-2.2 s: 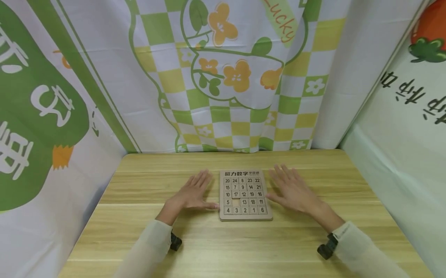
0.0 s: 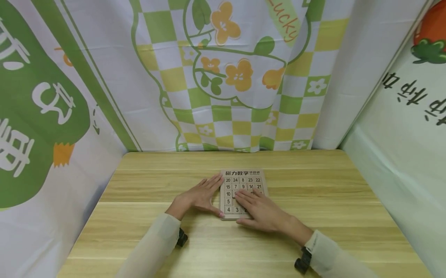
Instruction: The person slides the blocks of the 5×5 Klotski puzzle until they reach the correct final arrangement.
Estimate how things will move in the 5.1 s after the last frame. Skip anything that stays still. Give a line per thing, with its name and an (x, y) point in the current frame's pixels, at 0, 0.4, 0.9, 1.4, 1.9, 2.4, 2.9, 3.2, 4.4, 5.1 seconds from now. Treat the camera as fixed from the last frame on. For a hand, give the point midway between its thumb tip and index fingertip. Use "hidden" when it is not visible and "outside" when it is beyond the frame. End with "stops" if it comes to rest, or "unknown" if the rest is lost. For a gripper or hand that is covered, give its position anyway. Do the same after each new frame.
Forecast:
right hand: (239, 207) (238, 207) (238, 212) (239, 215) (243, 212) (250, 206) (249, 205) (247, 205) (250, 205) (254, 212)

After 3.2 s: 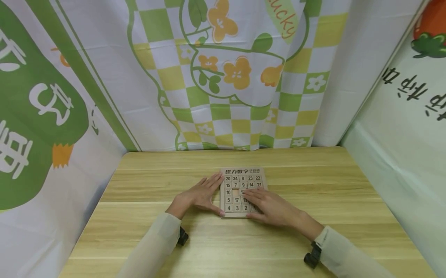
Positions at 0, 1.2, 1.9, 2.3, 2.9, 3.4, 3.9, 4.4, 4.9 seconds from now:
right hand: (247, 203) (250, 204) (254, 211) (252, 213) (250, 210) (249, 204) (255, 201) (259, 206) (258, 209)

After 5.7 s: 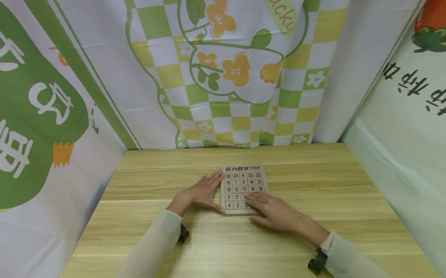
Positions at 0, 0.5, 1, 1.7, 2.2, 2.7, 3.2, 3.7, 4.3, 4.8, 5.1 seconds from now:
right hand: (250, 208) (252, 207) (256, 199) (257, 190) (256, 193) (256, 199) (256, 199) (253, 192) (248, 190) (250, 190) (256, 189)

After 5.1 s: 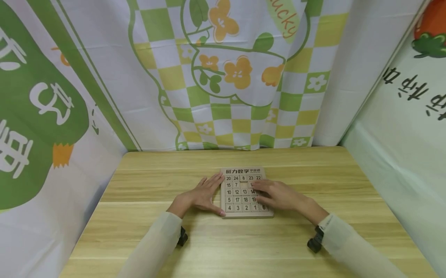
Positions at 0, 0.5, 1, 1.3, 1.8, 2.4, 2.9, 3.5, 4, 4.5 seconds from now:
right hand: (256, 192) (256, 191) (254, 189) (251, 187) (248, 186) (248, 193) (249, 192) (259, 184) stops

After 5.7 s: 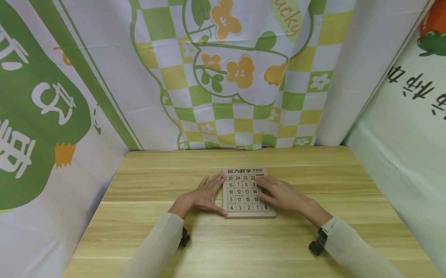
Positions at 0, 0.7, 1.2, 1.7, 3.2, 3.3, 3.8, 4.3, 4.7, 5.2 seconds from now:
right hand: (259, 187) (266, 203) (267, 215) (269, 216) (255, 210) (252, 211) (241, 217) (238, 219) (243, 218) (247, 217)

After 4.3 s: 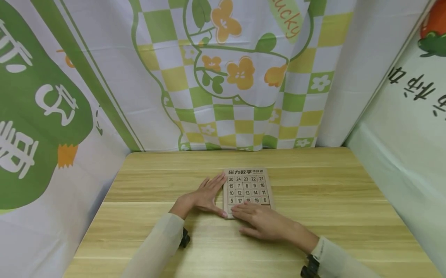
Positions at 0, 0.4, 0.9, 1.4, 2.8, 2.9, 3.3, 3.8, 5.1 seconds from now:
right hand: (238, 220) (244, 219) (247, 218) (246, 210) (235, 189) (235, 189) (234, 191) (235, 198) (259, 187)

